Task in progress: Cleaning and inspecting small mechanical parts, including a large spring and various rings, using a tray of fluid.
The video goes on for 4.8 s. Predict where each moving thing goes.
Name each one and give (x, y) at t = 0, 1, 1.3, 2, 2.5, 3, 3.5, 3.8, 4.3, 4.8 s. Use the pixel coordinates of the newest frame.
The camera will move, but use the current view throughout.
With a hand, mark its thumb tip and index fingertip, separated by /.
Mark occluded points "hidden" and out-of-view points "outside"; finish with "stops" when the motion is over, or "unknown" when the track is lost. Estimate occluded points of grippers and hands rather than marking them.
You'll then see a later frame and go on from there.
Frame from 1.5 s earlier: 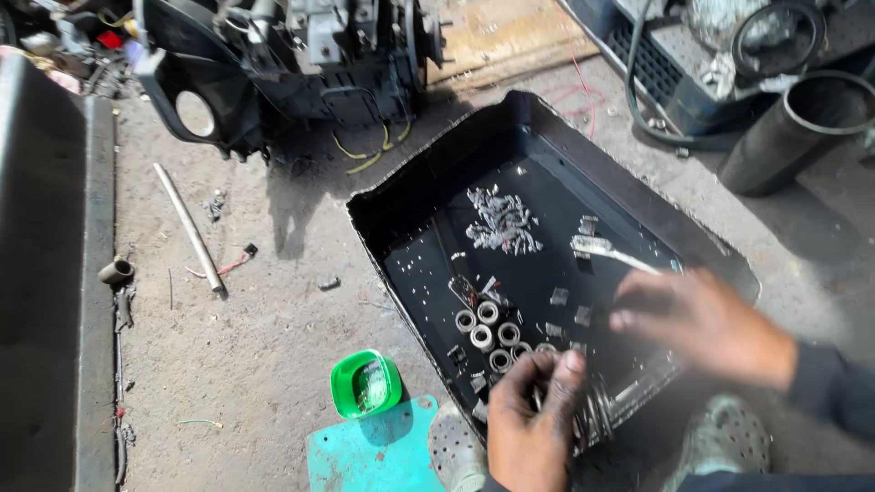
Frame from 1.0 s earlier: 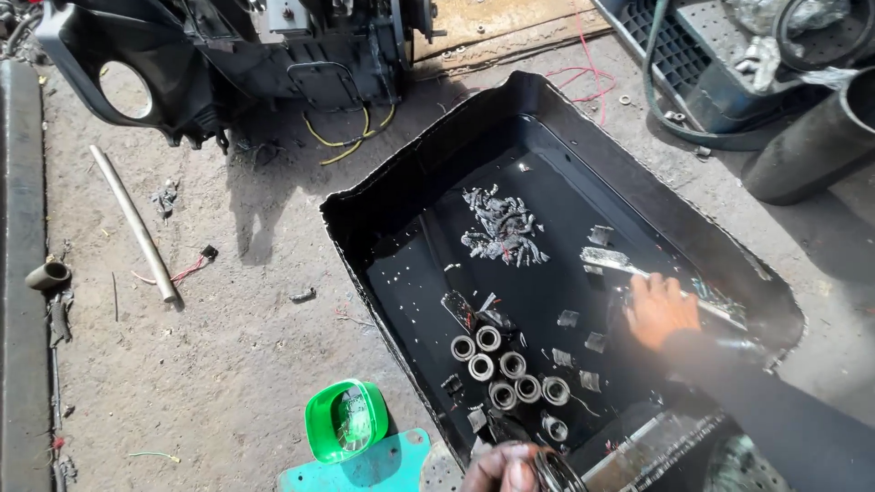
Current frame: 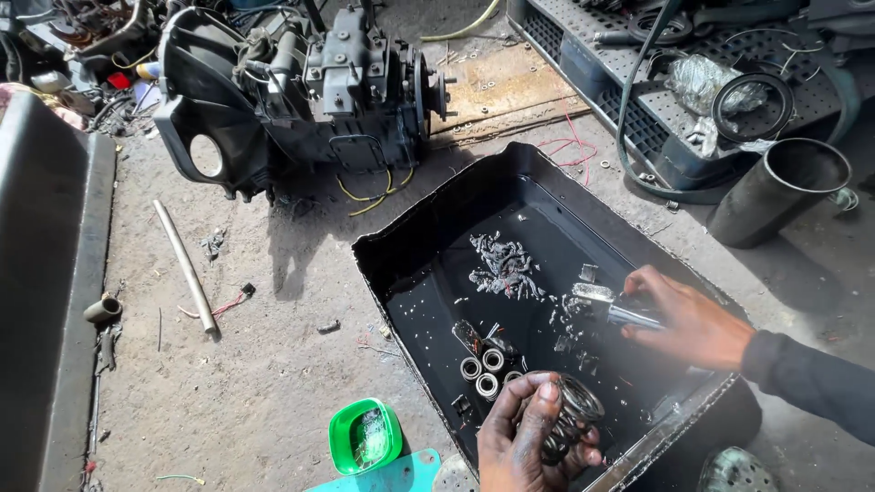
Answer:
large metal coil spring: (569, 417) (571, 401) (580, 406) (596, 438) (573, 431) (605, 442) (593, 428) (577, 424) stops
flat metal scraper blade: (634, 317) hidden hidden (599, 375) hidden hidden hidden (610, 393) stops
left hand: (547, 380)/(556, 380) (558, 391)/(568, 375) (567, 396)/(577, 381) (563, 420)/(587, 401) (553, 411)/(572, 390) (565, 415)/(597, 404) (560, 399)/(579, 390) stops
right hand: (626, 332)/(635, 289) (632, 435)/(597, 373) (637, 442)/(604, 380) (654, 435)/(613, 366) (628, 458)/(607, 400) (668, 432)/(625, 366) (646, 452)/(628, 399) (630, 461)/(604, 404) (633, 456)/(612, 403) (638, 456)/(615, 412)

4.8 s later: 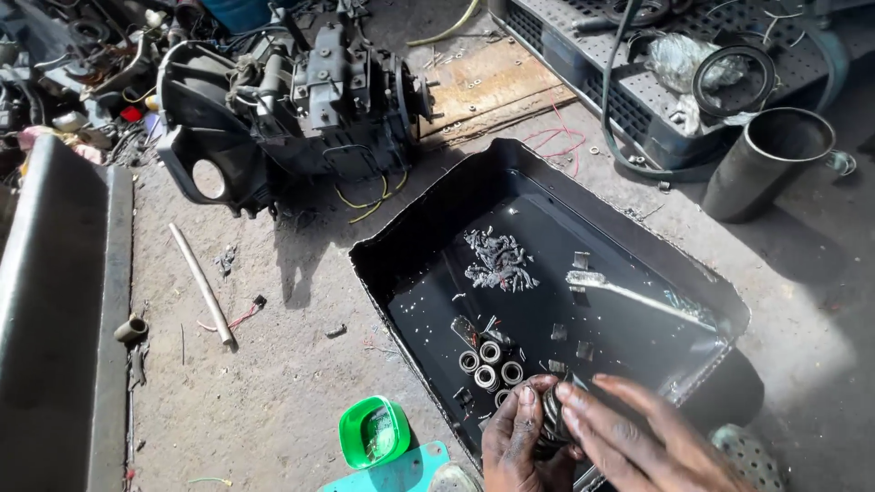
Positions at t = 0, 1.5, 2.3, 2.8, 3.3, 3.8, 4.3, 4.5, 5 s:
large metal coil spring: (552, 415) (543, 418) (569, 411) (550, 401) (544, 406) (561, 407) (563, 408) stops
flat metal scraper blade: (578, 384) (567, 394) (577, 350) (593, 353) (587, 389) hidden hidden hidden hidden
left hand: (526, 390)/(550, 381) (507, 383)/(542, 381) (547, 391)/(565, 371) (578, 401)/(554, 361) (582, 404)/(536, 353) (595, 414)/(545, 356) (588, 418)/(543, 355) (586, 422)/(543, 354) (588, 426)/(547, 354)
right hand: (608, 443)/(579, 401) (597, 469)/(561, 419) (622, 420)/(577, 364) (629, 398)/(606, 360) (615, 408)/(611, 387) stops

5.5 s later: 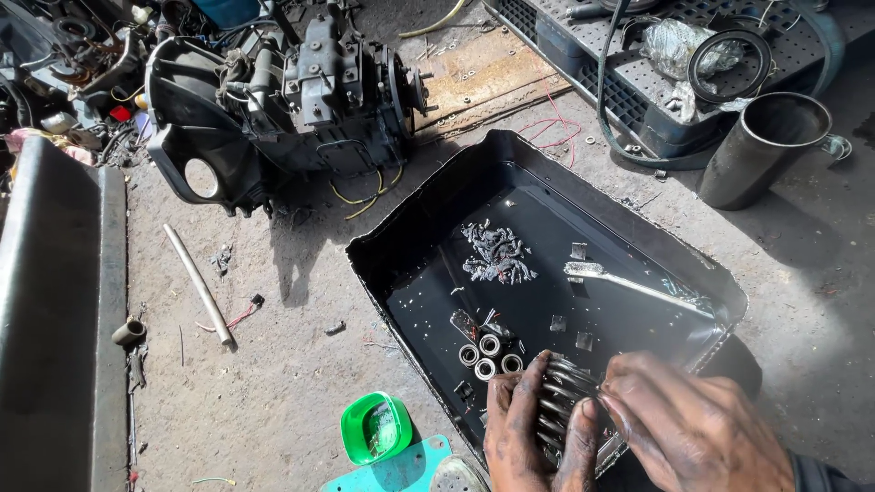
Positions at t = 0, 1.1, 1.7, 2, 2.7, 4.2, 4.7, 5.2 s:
large metal coil spring: (561, 407) (560, 397) (560, 403) (561, 409) (561, 409) (558, 428) (558, 435) (542, 428)
left hand: (592, 403)/(544, 358) (555, 385)/(546, 357) (572, 394)/(558, 362) (569, 398)/(558, 362) (571, 398)/(558, 362) (528, 382)/(566, 372) (534, 383)/(573, 389) (501, 372)/(567, 380)
right hand: (616, 407)/(614, 381) (622, 402)/(623, 384) (621, 414)/(618, 393) (620, 414)/(612, 391) (624, 433)/(622, 403) (622, 411)/(626, 404) (616, 434)/(609, 399) (619, 414)/(628, 398)

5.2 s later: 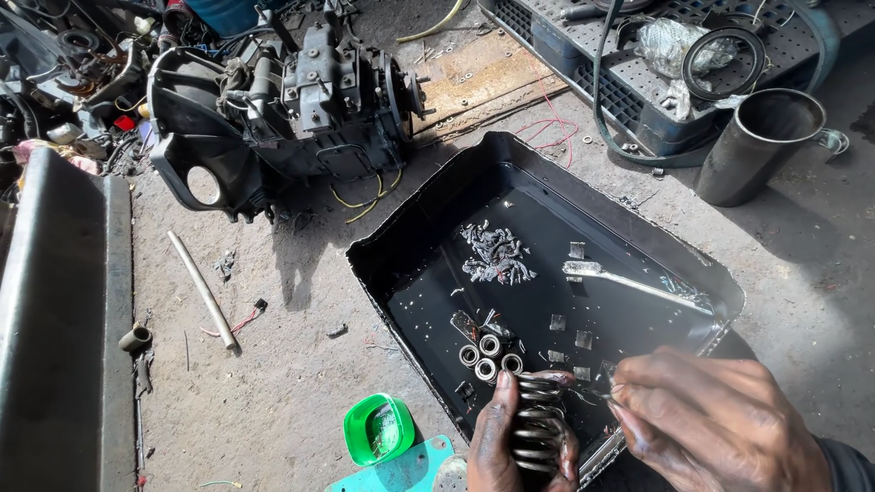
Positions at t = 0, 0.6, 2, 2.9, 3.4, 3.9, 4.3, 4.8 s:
large metal coil spring: (539, 426) (574, 441) (562, 423) (552, 433) (554, 440) (565, 445) (539, 426) (547, 431)
flat metal scraper blade: (596, 387) (587, 402) (592, 399) (593, 396) (604, 371) (590, 377) (592, 377) (586, 394)
left hand: (497, 372)/(562, 378) (544, 389)/(577, 386) (531, 383)/(540, 355) (519, 382)/(565, 370) (510, 387)/(566, 380) (528, 387)/(568, 376) (495, 383)/(544, 374) (512, 386)/(544, 370)
right hand: (614, 411)/(622, 394) (607, 440)/(605, 409) (611, 437)/(610, 405) (613, 428)/(606, 400) (620, 431)/(601, 399) (609, 446)/(585, 405) (614, 451)/(589, 395) (597, 433)/(578, 408)

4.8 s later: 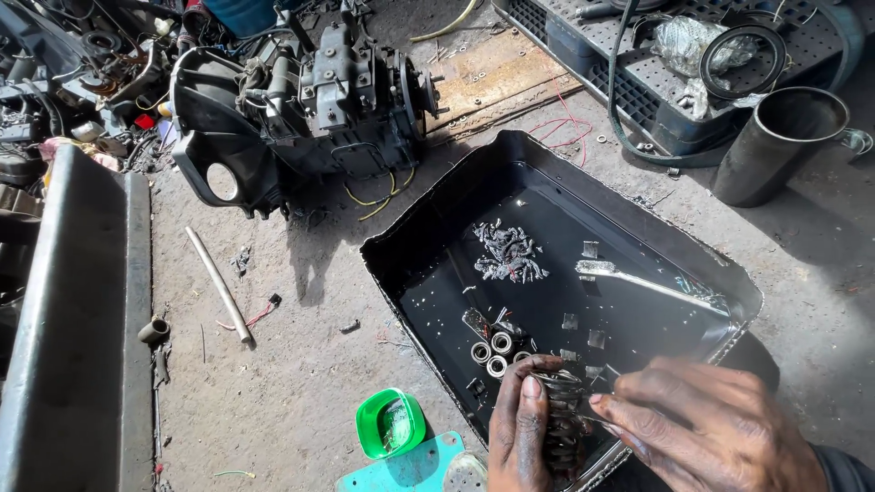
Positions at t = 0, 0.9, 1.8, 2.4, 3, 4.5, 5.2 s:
large metal coil spring: (562, 424) (567, 424) (575, 435) (553, 434) (565, 432) (570, 433) (573, 439)
left hand: (526, 379)/(558, 364) (525, 377)/(565, 369) (552, 380)/(566, 382) (516, 378)/(560, 382) (531, 376)/(570, 380) (548, 385)/(552, 383) (535, 384)/(564, 385)
right hand: (613, 427)/(594, 401) (614, 408)/(612, 392) (614, 419)/(607, 399) (620, 426)/(616, 404) (617, 426)/(617, 404) (615, 417)/(613, 396) (616, 432)/(610, 407)

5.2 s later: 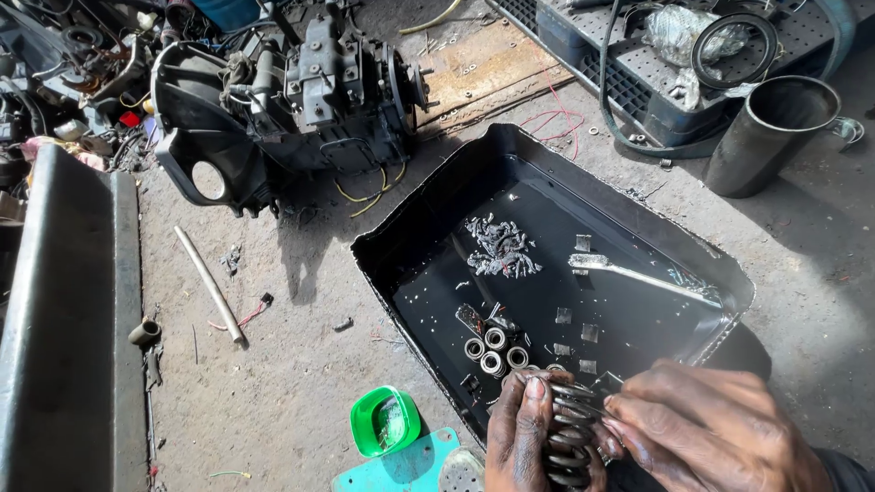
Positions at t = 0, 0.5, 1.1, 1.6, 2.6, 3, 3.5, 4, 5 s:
large metal coil spring: (570, 435) (566, 437) (577, 428) (578, 421) (559, 435) (562, 437) (577, 437) (545, 439) (552, 419)
flat metal scraper blade: (604, 392) (600, 395) (605, 390) (603, 395) (608, 376) (610, 408) (611, 411) (603, 388) (597, 392)
left hand: (531, 380)/(561, 381) (525, 385)/(566, 387) (530, 382)/(564, 381) (553, 388)/(553, 374) (506, 381)/(563, 382) (521, 382)/(568, 386) (544, 384)/(581, 394) (494, 380)/(567, 381) (483, 379)/(553, 354)
right hand: (613, 427)/(607, 403) (616, 438)/(606, 411) (614, 434)/(612, 404) (614, 436)/(614, 404) (622, 404)/(620, 386) (623, 441)/(627, 422) (619, 439)/(611, 417) (622, 418)/(616, 398) (615, 436)/(605, 408)

